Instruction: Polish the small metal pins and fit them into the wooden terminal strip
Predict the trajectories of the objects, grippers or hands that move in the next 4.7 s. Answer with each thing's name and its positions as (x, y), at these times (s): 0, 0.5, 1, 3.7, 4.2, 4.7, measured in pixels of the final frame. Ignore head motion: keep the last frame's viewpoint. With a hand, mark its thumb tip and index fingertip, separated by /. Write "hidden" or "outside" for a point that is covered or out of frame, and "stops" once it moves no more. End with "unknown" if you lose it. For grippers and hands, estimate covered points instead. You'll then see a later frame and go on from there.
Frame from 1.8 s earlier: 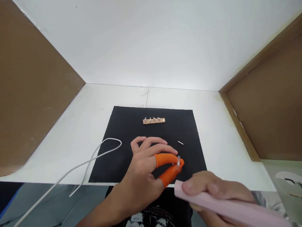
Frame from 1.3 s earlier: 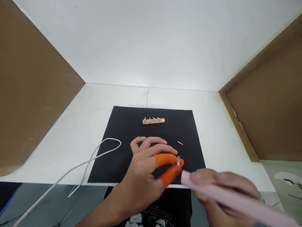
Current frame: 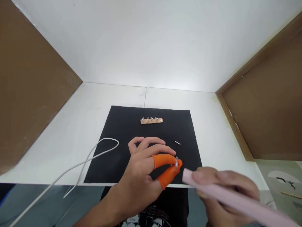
pink buffing file: (238, 201) (255, 179) (250, 186) outside (216, 210) (225, 190)
small metal pin with clear tip: (176, 162) (176, 165) (177, 166) (172, 171) (174, 168) (173, 164)
left hand: (176, 161)/(177, 166) (174, 163)/(176, 167) (175, 163)/(177, 167) (173, 171)/(172, 176) (173, 168)/(173, 172) (173, 164)/(172, 168)
right hand: (206, 185)/(222, 177) (208, 169)/(249, 167) (204, 173)/(241, 170) (208, 210)/(208, 201) (190, 187)/(209, 181) (200, 178)/(224, 170)

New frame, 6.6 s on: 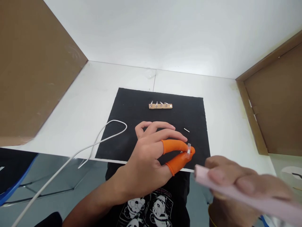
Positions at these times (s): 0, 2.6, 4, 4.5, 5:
pink buffing file: (250, 197) hidden (243, 191) (232, 196) hidden

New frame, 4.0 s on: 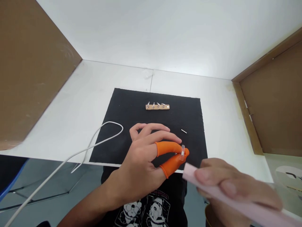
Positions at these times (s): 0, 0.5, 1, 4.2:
pink buffing file: (240, 201) (229, 206) hidden (250, 179)
right hand: (232, 188)/(230, 181) (214, 190)/(225, 184) unknown

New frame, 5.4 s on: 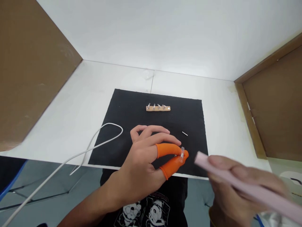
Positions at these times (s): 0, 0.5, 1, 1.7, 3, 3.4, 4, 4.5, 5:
pink buffing file: hidden (249, 174) (248, 168) (225, 206) hidden (255, 181) (251, 180) (248, 179) (247, 187)

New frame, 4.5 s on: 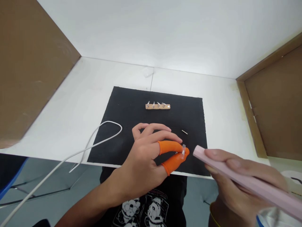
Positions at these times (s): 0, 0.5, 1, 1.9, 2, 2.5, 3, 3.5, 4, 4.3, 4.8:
pink buffing file: (249, 180) (248, 188) (210, 165) (197, 159) (198, 159) (198, 161) (195, 163) (193, 161) (190, 161) (189, 162) (188, 162)
small metal pin with clear tip: (184, 151) (184, 150) (169, 107) (172, 103) (172, 103) (173, 104) (174, 103) (175, 103) (180, 105) (175, 104) (174, 101)
left hand: (183, 149)/(182, 153) (184, 149)/(183, 153) (166, 110)/(167, 111) (172, 104)/(171, 98) unknown
right hand: (202, 180)/(224, 164) (210, 187)/(218, 171) (189, 162)/(197, 157) (182, 156)/(188, 153) (182, 156)/(188, 154) (185, 157)/(187, 155) (180, 159)/(184, 157) (179, 158)/(182, 156) (176, 158)/(181, 156) (176, 158)/(179, 156) (175, 159)/(178, 157)

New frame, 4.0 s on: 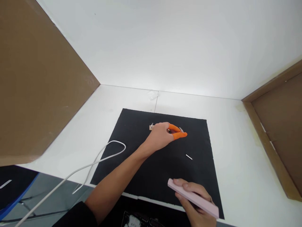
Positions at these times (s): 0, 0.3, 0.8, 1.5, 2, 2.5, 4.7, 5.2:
pink buffing file: (193, 197) (192, 198) (190, 198) (190, 197) (189, 197) (189, 197) (183, 197) (183, 198)
small metal pin with clear tip: (182, 130) (177, 128) (176, 124) (175, 126) (173, 126) (172, 125) hidden hidden
left hand: (186, 134)/(180, 135) (179, 131)/(176, 131) (175, 126)/(172, 121) (173, 127)/(171, 121) stops
right hand: (177, 191)/(183, 189) (177, 192)/(181, 189) (176, 192)/(180, 189) (175, 192)/(179, 189) (174, 192)/(178, 189) (175, 193)/(179, 189) (168, 193)/(172, 190) (169, 193)/(173, 189)

